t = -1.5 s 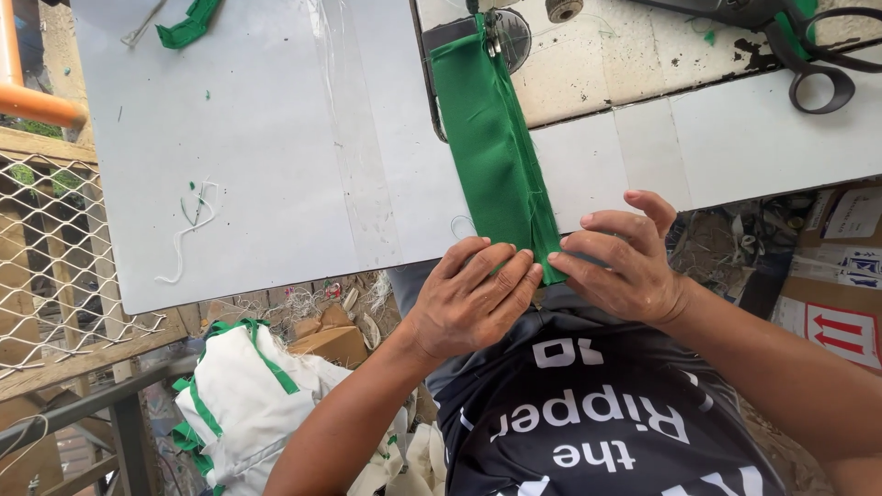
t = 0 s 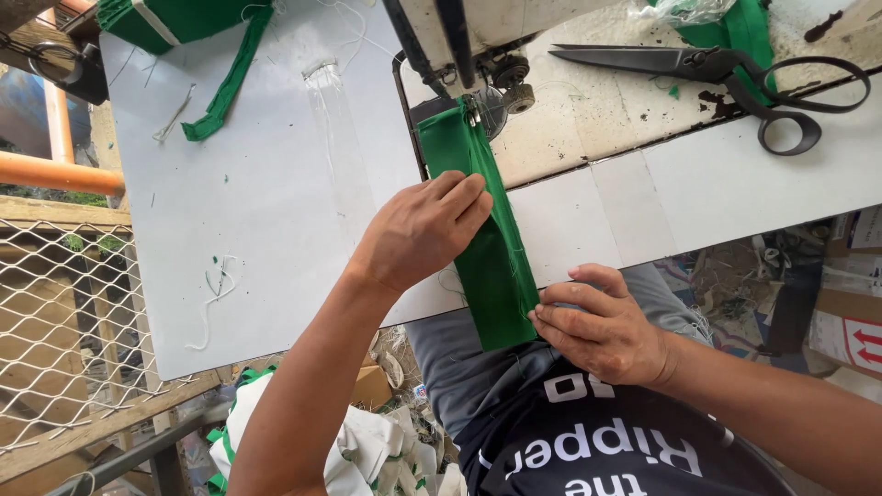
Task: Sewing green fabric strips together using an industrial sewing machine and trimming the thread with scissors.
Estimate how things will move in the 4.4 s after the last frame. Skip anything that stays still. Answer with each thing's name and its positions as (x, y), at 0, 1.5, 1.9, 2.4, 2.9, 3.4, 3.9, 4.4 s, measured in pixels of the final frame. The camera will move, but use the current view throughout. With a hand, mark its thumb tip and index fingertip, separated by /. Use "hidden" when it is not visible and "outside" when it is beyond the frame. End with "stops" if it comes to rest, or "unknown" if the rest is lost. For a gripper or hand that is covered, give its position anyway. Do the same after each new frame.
wide green fabric piece: (482, 231) (478, 238) (482, 235) (474, 208) (467, 187) (459, 155) (454, 149) (453, 145)
left hand: (477, 200)/(476, 201) (471, 213)/(484, 203) (472, 212)/(484, 201) (454, 184)/(475, 176) (447, 161)/(468, 155) (470, 181)/(477, 171) (467, 200)/(479, 179) (469, 200)/(481, 186)
right hand: (534, 321)/(534, 326) (539, 331)/(525, 321) (545, 335)/(530, 321) (532, 292)/(518, 285) (530, 268)/(509, 263) (526, 256)/(506, 254) (524, 252)/(504, 250) (523, 253)/(502, 247)

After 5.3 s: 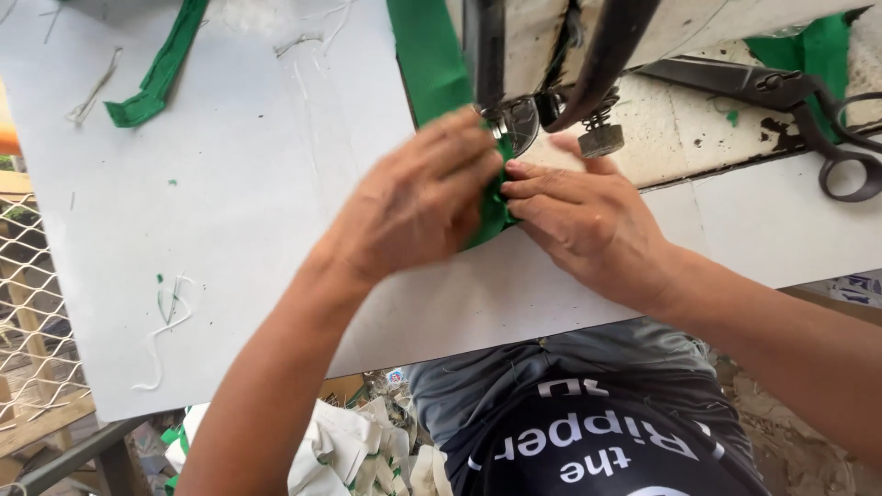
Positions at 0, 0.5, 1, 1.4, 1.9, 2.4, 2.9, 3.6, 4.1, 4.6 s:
wide green fabric piece: (448, 94) (443, 103) (446, 105) (443, 99) (448, 98) (448, 100) (446, 94) (451, 96) (445, 72) (437, 44)
left hand: (480, 192)/(503, 168) (499, 218)/(497, 215) (515, 239)/(492, 225) (503, 223)/(497, 229) (502, 196)/(496, 207) (492, 225)/(508, 210) (489, 222)/(504, 210) (480, 212)/(508, 195) (476, 199)/(502, 182) (466, 183)/(496, 166)
right hand: (509, 212)/(505, 206) (512, 210)/(513, 213) (518, 220)/(514, 212) (524, 216)/(517, 216) (532, 210)/(522, 220) (530, 259)/(525, 220) (533, 254)/(527, 221) (528, 230)/(527, 213) (528, 216)/(520, 189) (523, 194)/(510, 171)

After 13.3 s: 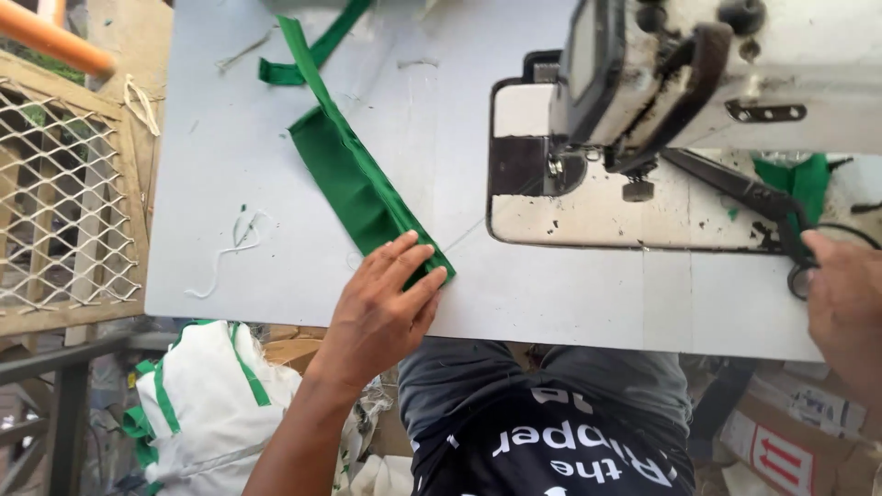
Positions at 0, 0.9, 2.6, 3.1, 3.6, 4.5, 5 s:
wide green fabric piece: (365, 196) (349, 215) (360, 285) (333, 218) (357, 233) (333, 240) (413, 212)
large black scissors: (761, 198) (533, 341) (475, 262) (602, 233) (743, 201) stops
left hand: (435, 287)/(444, 272) (435, 296)/(434, 287) (356, 269)/(343, 233) (426, 267)/(409, 242) (453, 308)/(437, 283) (397, 296)/(402, 286) (441, 320)/(441, 302)
right hand: (821, 270)/(813, 234) (566, 422)/(559, 374) (497, 335)/(499, 303) unknown

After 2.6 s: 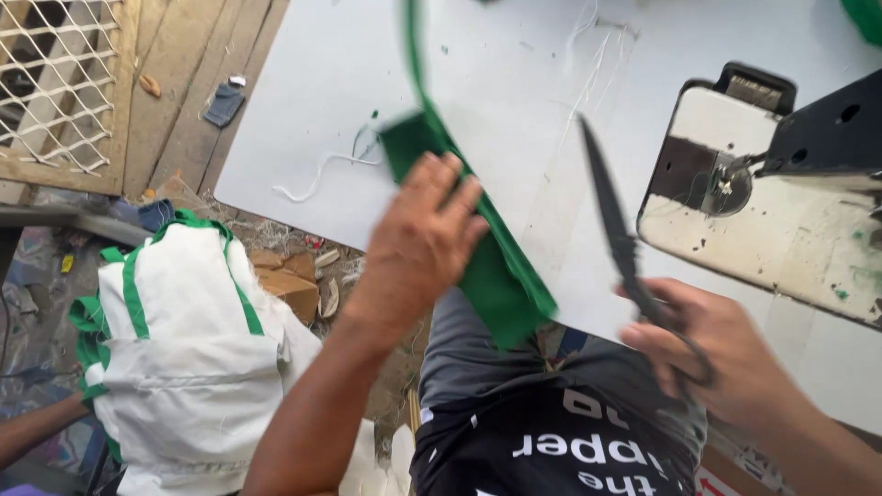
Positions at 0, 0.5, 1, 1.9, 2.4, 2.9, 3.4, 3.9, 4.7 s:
wide green fabric piece: (482, 241) (482, 158) (507, 183) (485, 183) (579, 181) (576, 179) (581, 176) (582, 173) (582, 166)
large black scissors: (624, 255) (760, 266) outside stops
left hand: (487, 222)/(480, 179) (563, 243)/(555, 212) (576, 294)/(566, 264) (554, 266)/(559, 257) (570, 303)/(577, 286) (593, 322)/(576, 297) (583, 296)/(572, 290) (596, 311)/(601, 295) (592, 293)/(595, 285)

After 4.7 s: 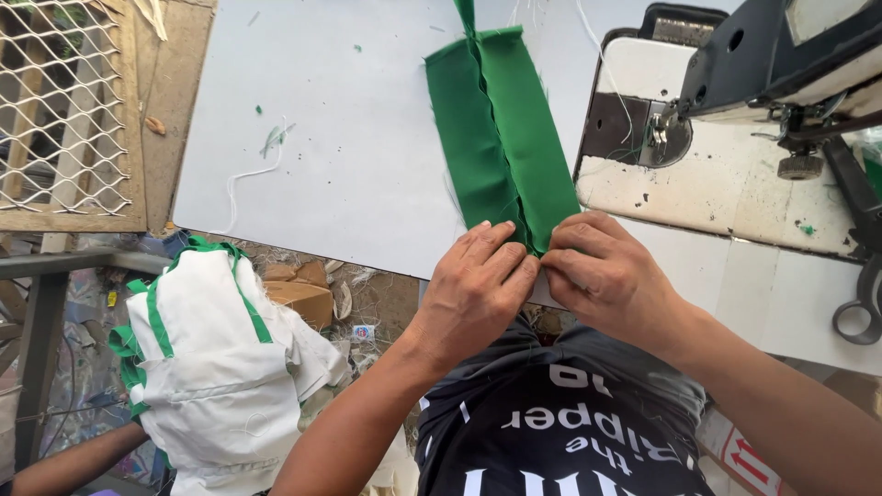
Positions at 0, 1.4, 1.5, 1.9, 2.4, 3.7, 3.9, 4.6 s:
wide green fabric piece: (502, 145) (494, 151) (496, 153) (497, 161) (500, 159) (524, 180) stops
left hand: (533, 269)/(533, 260) (513, 268)/(524, 258) (510, 268)/(525, 253) (526, 285)/(525, 277) (523, 285)/(530, 267) (541, 304)/(553, 284) (540, 304)/(552, 284) (544, 296)/(527, 303)
right hand: (540, 262)/(541, 260) (541, 270)/(540, 255) (542, 268)/(541, 259) (548, 270)/(546, 259) (536, 292)/(538, 274) (572, 308)/(567, 302) (563, 313)/(561, 308) (561, 294)/(565, 299)

